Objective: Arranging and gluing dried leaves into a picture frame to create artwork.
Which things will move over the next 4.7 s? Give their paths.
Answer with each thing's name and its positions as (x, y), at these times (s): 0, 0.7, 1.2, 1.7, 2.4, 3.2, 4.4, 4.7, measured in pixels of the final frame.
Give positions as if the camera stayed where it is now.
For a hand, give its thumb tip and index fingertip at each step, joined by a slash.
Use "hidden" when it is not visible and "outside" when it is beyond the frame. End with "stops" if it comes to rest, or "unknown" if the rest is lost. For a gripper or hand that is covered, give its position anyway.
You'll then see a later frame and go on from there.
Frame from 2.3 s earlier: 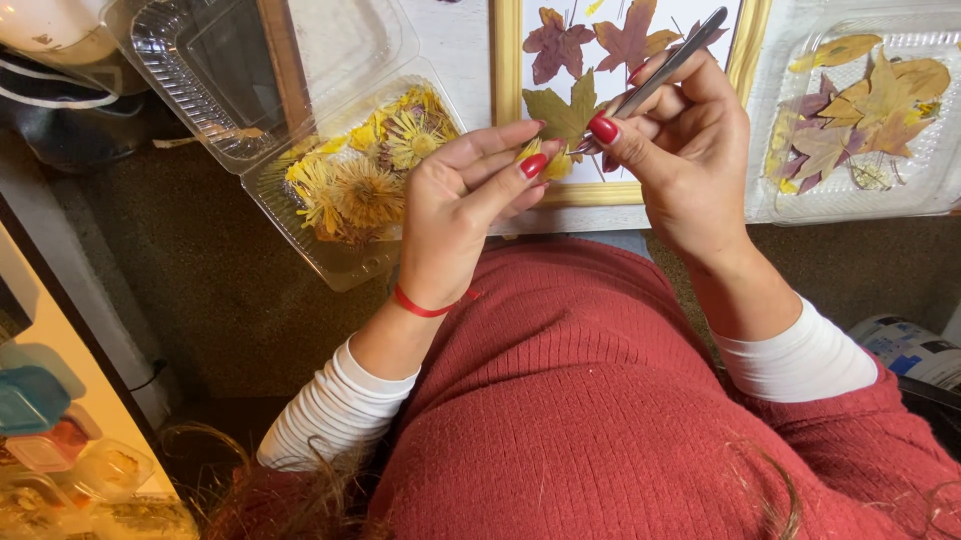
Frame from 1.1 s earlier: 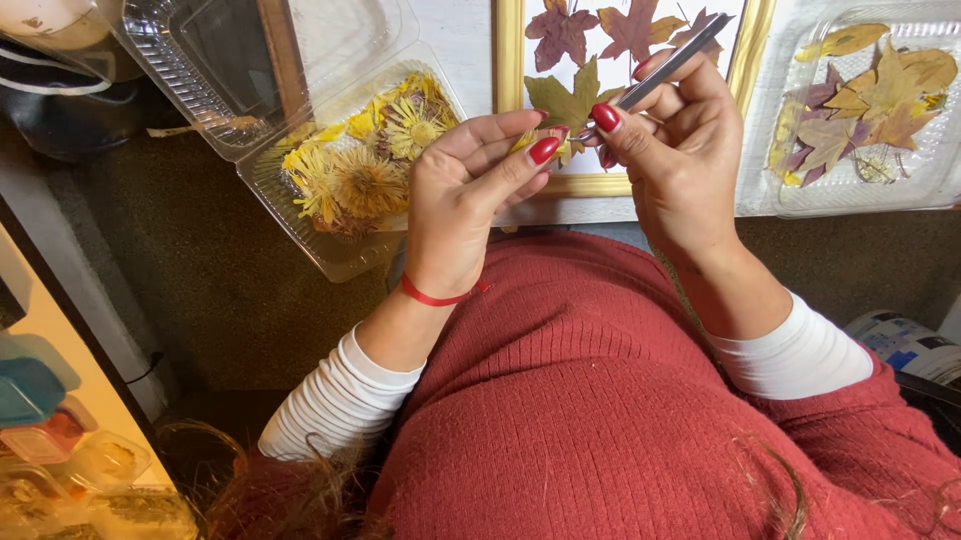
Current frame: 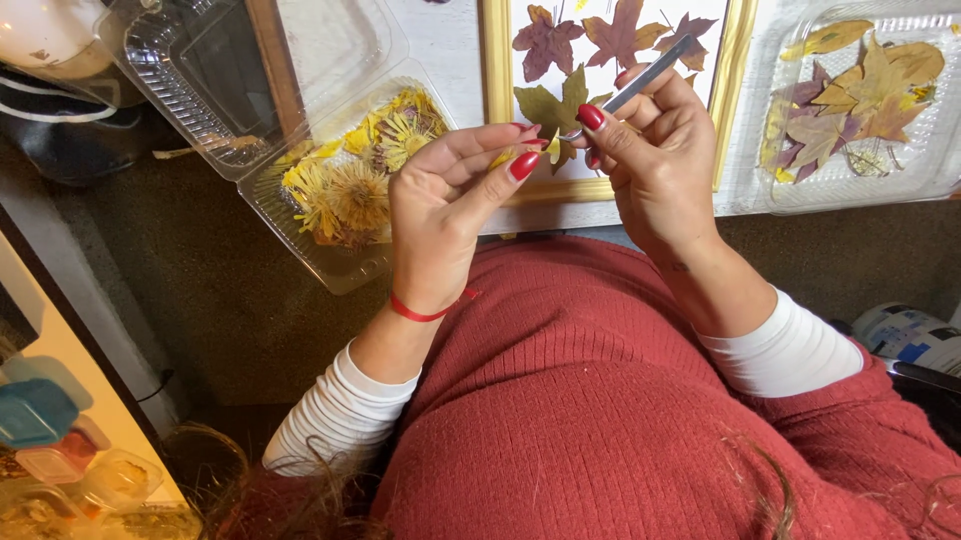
metal tweezers: (634, 87) (613, 155) (626, 152) (637, 151) (714, 127) (639, 90) (666, 48) (662, 46)
small bunch of yellow petals: (514, 154) (486, 151) (498, 154) (505, 151) (537, 141) (546, 146) (505, 154) (503, 155)
single yellow petal: (554, 147) (538, 163) (558, 146) (570, 141) hidden hidden hidden hidden
single yellow petal: hidden hidden hidden hidden hidden (580, 157) (620, 83) (617, 83)
left hand: (519, 166)/(517, 133) (480, 154)/(478, 127) (488, 156)/(486, 130) (498, 154)/(497, 130) (528, 143)/(532, 123) (544, 150)/(546, 123) (515, 163)/(516, 136) (517, 166)/(517, 138)
right hand: (597, 115)/(621, 83) (581, 155)/(612, 152) (590, 150)/(622, 149) (600, 149)/(634, 147) (675, 141)/(695, 106) (616, 126)/(631, 74) (646, 66)/(679, 38) (644, 66)/(677, 32)

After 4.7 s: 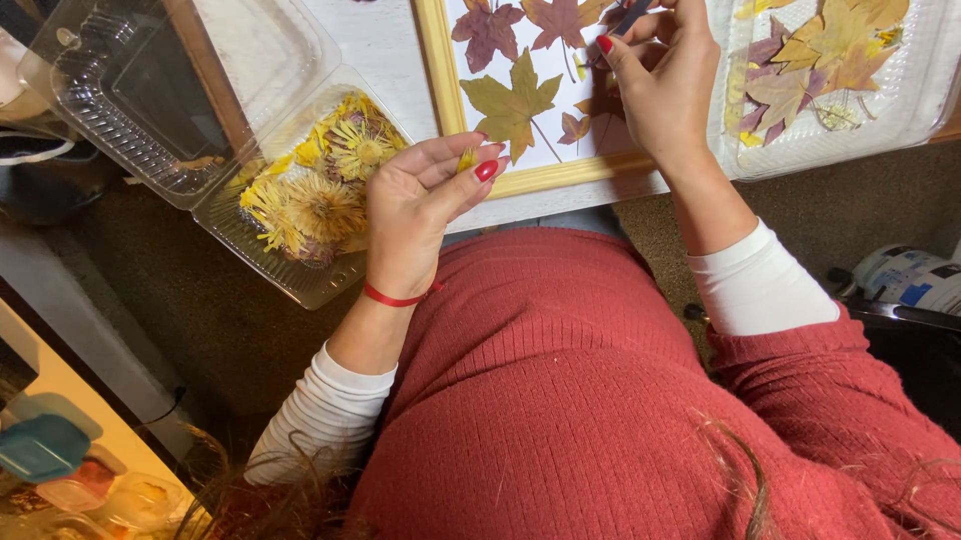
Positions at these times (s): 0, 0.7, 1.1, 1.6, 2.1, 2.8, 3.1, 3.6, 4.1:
metal tweezers: (628, 21) (718, 17) (669, 54) (593, 65) (590, 64) (602, 67) (628, 57) (635, 47) (615, 61)
small bunch of yellow petals: (467, 159) (472, 155) (502, 138) (510, 145) (509, 152) (493, 143) (486, 137) (466, 138) (470, 138)
single yellow petal: hidden hidden hidden hidden hidden (525, 137) (536, 132) (564, 106) (553, 114)
left hand: (481, 170)/(480, 139) (484, 166)/(484, 130) (484, 138)/(512, 107) (496, 149)/(516, 107) (498, 146)/(517, 108) (482, 145)/(507, 108) (471, 138)/(494, 100) (449, 140)/(472, 103) (452, 142)/(474, 105)
right hand: (611, 44)/(641, 5) (673, 51)/(698, 24) (632, 85)/(652, 51) (559, 106)/(575, 62) (549, 106)/(570, 73) (560, 104)/(584, 70) (581, 92)/(605, 62) (601, 74)/(619, 55) (586, 85)/(599, 67)

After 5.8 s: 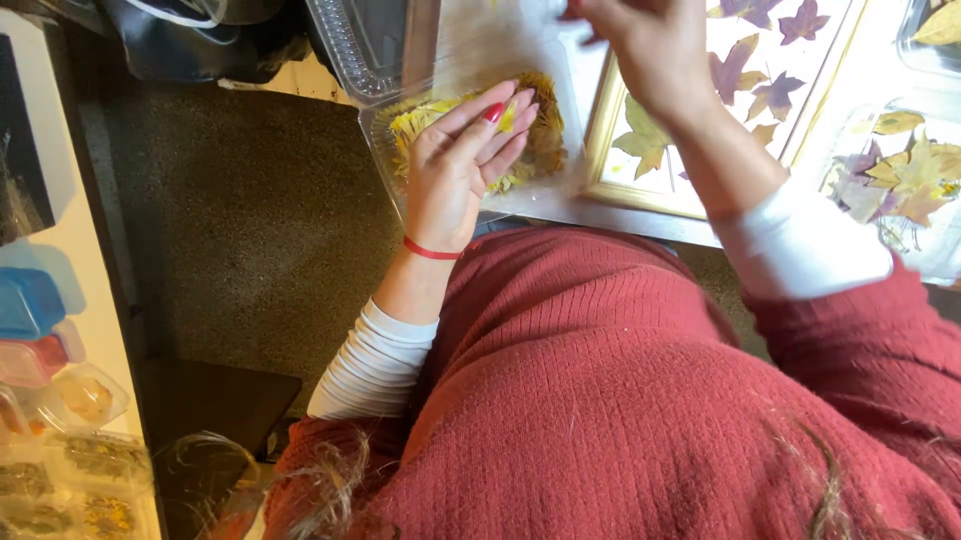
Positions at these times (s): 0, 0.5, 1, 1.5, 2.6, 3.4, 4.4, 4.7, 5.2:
metal tweezers: hidden (705, 82) (711, 97) (708, 99) (707, 99) (701, 97) (738, 138) (729, 137) (725, 136)
small bunch of yellow petals: (506, 116) (608, 129) (626, 136) (628, 139) (627, 132) (618, 136) hidden hidden hidden
single yellow petal: hidden hidden hidden hidden hidden (627, 129) (667, 158) (659, 155) (658, 154)
left hand: (488, 116)/(505, 84) (596, 121)/(617, 87) (617, 130)/(638, 96) (621, 128)/(634, 94) (609, 124)/(619, 93) (608, 123)/(616, 90) (589, 110)/(599, 84) (595, 110)/(602, 83) (590, 118)/(596, 91)
right hand: outside (677, 103)/(714, 68) (694, 109)/(719, 83) (692, 112)/(724, 79) (685, 112)/(712, 81) (678, 108)/(708, 95) (708, 146)/(728, 135) (700, 144)/(719, 134) (696, 143)/(714, 136)

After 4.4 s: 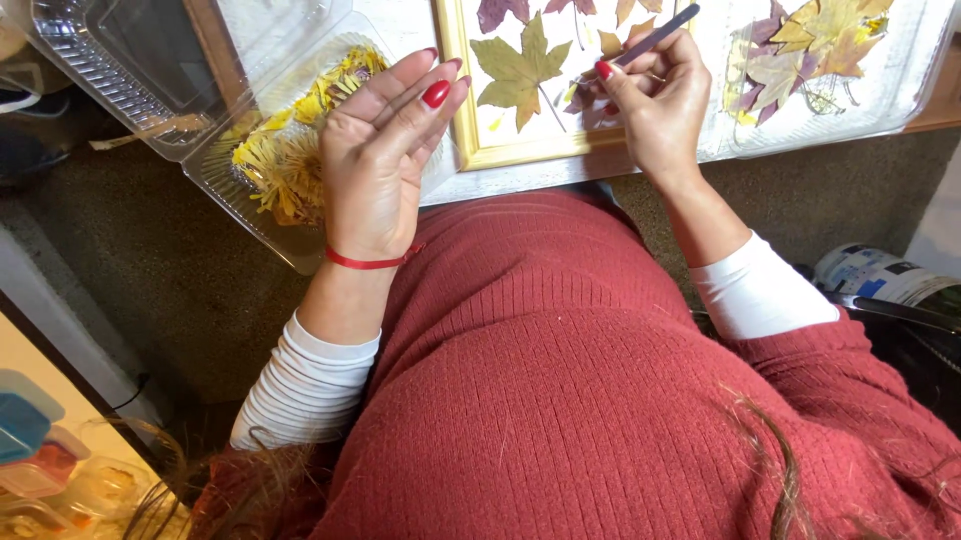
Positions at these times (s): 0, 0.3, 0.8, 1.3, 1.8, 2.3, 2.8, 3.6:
metal tweezers: (640, 46) (631, 47) (626, 47) (625, 48) (632, 49) (627, 24) (590, 44) (636, 22)
small bunch of yellow petals: hidden hidden hidden hidden hidden (488, 104) (502, 116) (537, 97)
left hand: (425, 94)/(428, 56) (431, 92)/(430, 54) (431, 101)/(429, 64) (432, 100)/(430, 64) (433, 106)/(435, 70) (423, 79)/(480, 59) (434, 84)/(497, 71) (444, 85)/(501, 72)
right hand: (609, 65)/(628, 47) (602, 64)/(619, 47) (597, 64)/(614, 51) (597, 64)/(613, 49) (605, 67)/(622, 49) (598, 55)/(634, 14) (567, 73)/(598, 31) (590, 59)/(617, 20)

